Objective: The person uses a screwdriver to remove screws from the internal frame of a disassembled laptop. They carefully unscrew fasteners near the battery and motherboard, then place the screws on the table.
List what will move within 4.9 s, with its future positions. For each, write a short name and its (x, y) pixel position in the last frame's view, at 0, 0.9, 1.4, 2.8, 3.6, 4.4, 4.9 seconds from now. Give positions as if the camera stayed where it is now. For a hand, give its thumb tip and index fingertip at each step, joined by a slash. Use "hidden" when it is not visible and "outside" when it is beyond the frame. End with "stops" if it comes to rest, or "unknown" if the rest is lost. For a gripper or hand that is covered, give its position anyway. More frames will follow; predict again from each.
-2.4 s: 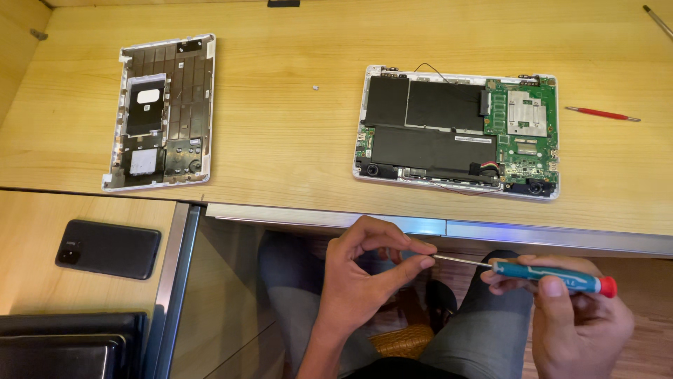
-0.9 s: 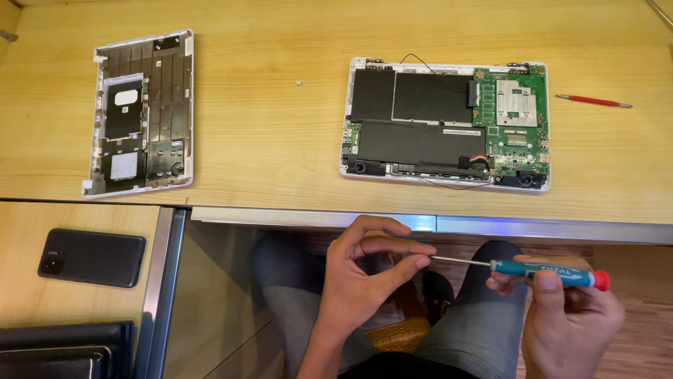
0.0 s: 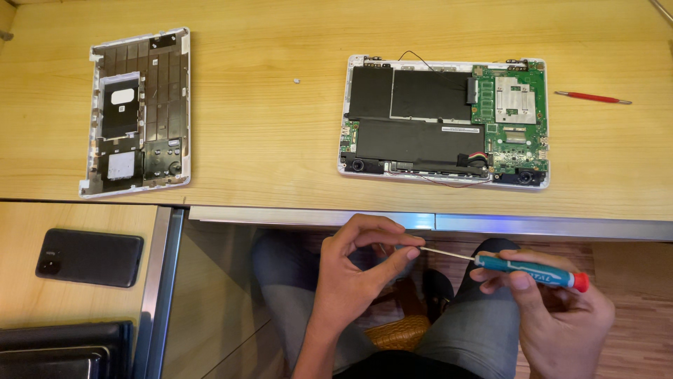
teal screwdriver with red cap: (507, 266) (507, 265) (502, 264) (487, 257) (481, 190) (477, 195) (476, 196)
tiny dark screw: (420, 247) (420, 247) (417, 247) (414, 233) (412, 180) stops
left hand: (418, 249)/(401, 236) (414, 246)/(398, 229) (414, 246)/(399, 231) (409, 235)/(404, 227) (409, 183)/(402, 178) (409, 188)/(402, 182) (408, 186)/(399, 182)
right hand: (512, 269)/(503, 254) (510, 263)/(513, 256) (503, 262)/(509, 257) (477, 260)/(490, 251) (476, 187)/(488, 183) (469, 196)/(481, 188) (467, 196)/(480, 188)

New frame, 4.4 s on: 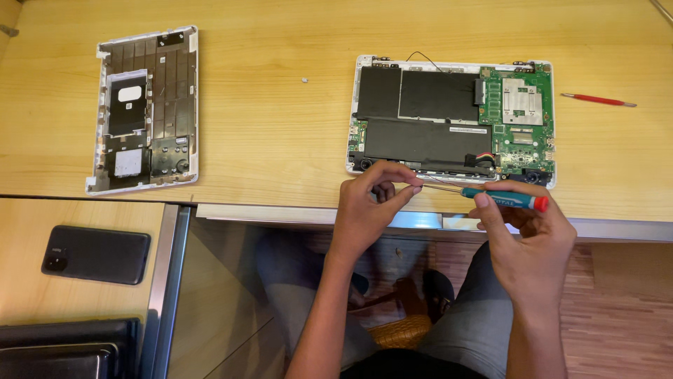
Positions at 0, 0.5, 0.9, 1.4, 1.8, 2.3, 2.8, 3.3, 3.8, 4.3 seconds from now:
teal screwdriver with red cap: (487, 196) (485, 196) (482, 195) (485, 190) (495, 194) (524, 219) (516, 213) (518, 212) (521, 210) (515, 216)
tiny dark screw: (423, 184) (421, 185) (419, 184) (438, 192) (454, 198) (454, 198) (454, 198) (457, 201) (459, 197) (446, 209)
left hand: (418, 188)/(411, 182) (418, 186)/(409, 182) (415, 187)/(409, 183) (410, 192)/(411, 170) (407, 191)/(412, 174) (409, 190)/(412, 177) (407, 190)/(414, 178) (406, 188)/(414, 178) (406, 189)/(414, 178) (422, 198)/(427, 185)
right hand: (479, 196)/(491, 189) (477, 196)/(489, 188) (475, 194)/(487, 189) (483, 187)/(491, 183) (490, 190)/(503, 186) (521, 214)/(530, 213) (511, 210)/(522, 208) (512, 209)/(526, 207) (517, 206)/(528, 207) (512, 212)/(522, 212)

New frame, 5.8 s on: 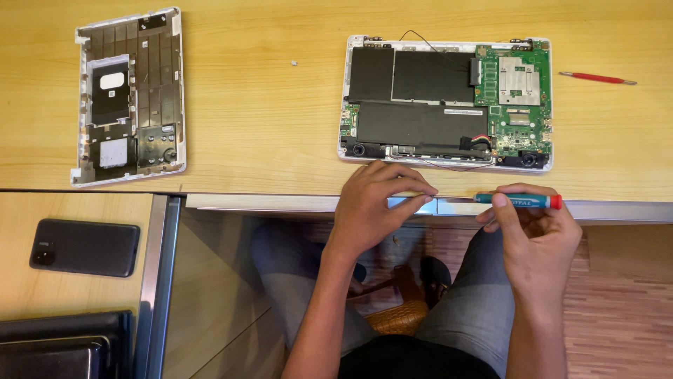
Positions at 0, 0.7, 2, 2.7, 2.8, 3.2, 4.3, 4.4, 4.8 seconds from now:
teal screwdriver with red cap: (500, 199) (502, 201) (500, 197) (494, 201) (493, 201) (495, 199) (491, 199) (494, 201) (485, 198)
tiny dark screw: (436, 197) (435, 196) (433, 196) (431, 192) (431, 192) (432, 194) (427, 196) (429, 198) (421, 192)
left hand: (428, 195)/(435, 194) (430, 194)/(428, 196) (429, 192)/(428, 193) (424, 190)/(425, 191) (423, 189)/(426, 192) (430, 192)/(430, 191) (426, 193)/(423, 171) (424, 196)/(423, 171) (418, 189)/(410, 171)
right hand: (500, 192)/(502, 193) (503, 194)/(508, 195) (503, 187)/(502, 193) (485, 198)/(495, 191) (484, 198)/(494, 192) (490, 194)/(499, 192) (483, 195)/(493, 195) (486, 188)/(494, 204) (472, 193)/(482, 191)

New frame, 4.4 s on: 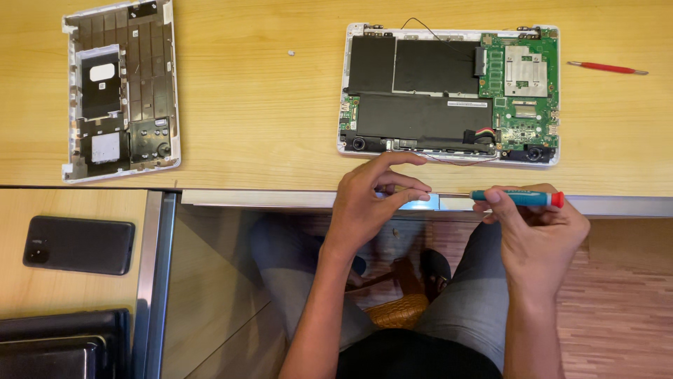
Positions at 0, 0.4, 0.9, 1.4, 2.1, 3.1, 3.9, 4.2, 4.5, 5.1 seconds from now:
teal screwdriver with red cap: (497, 197) (488, 194) (487, 193) (480, 190) (418, 130) (403, 122) (409, 123) (410, 125) (411, 128) (423, 124)
tiny dark screw: (431, 194) (423, 188) (419, 184) (414, 180) (361, 152) (351, 149) (358, 146) (358, 146) (360, 146) hidden
left hand: (425, 192)/(425, 166) (419, 185)/(411, 166) (424, 190)/(415, 169) (419, 194)/(417, 158) (319, 136)/(324, 128) (343, 153)/(339, 142) (354, 156)/(350, 147) (353, 151)/(347, 142) (355, 153)/(355, 136) (359, 153)/(349, 147)
right hand: (490, 183)/(497, 199) (475, 189)/(485, 187) (480, 186)/(487, 186) (473, 184)/(482, 184) (403, 125)/(415, 126) (395, 111)/(402, 116) (400, 112)/(407, 112) (404, 115)/(412, 119) (404, 118)/(410, 123) (418, 111)/(424, 118)

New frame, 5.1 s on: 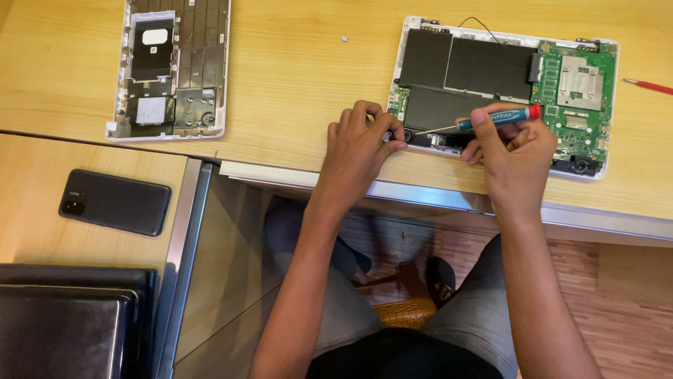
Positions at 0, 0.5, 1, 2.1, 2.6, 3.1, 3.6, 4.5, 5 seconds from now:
teal screwdriver with red cap: (477, 122) (469, 120) (456, 131) (454, 136) stops
left hand: (406, 144)/(397, 138) (394, 137)/(387, 130) (392, 142)/(382, 102) (393, 148)/(394, 127) stops
right hand: (475, 108)/(478, 117) (466, 106)/(471, 110) (452, 122)/(459, 125) (447, 124)/(454, 127) (447, 124)/(453, 128) (433, 137)/(448, 137) (433, 135)/(451, 126) (480, 124)/(469, 127) (471, 127)/(463, 131)

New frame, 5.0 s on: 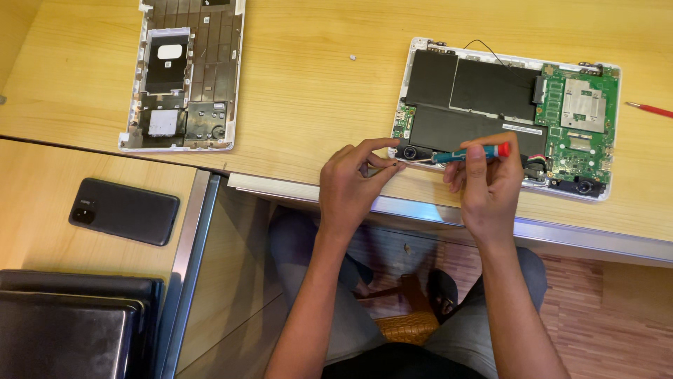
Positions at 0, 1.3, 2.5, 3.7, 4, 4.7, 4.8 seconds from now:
teal screwdriver with red cap: (456, 156) (440, 153) (445, 139) (447, 140) (449, 139) stops
left hand: (400, 168)/(399, 145) (402, 167)/(396, 146) (396, 162)/(389, 136) (398, 165)/(391, 143) (394, 164)/(389, 132) (388, 161)/(386, 144) (389, 161)/(387, 147)
right hand: (476, 147)/(467, 150) (433, 159)/(434, 160) (453, 126)/(456, 126) (454, 126)/(457, 127) (457, 123)/(460, 126) (462, 124)/(463, 126) (464, 124)/(466, 126)

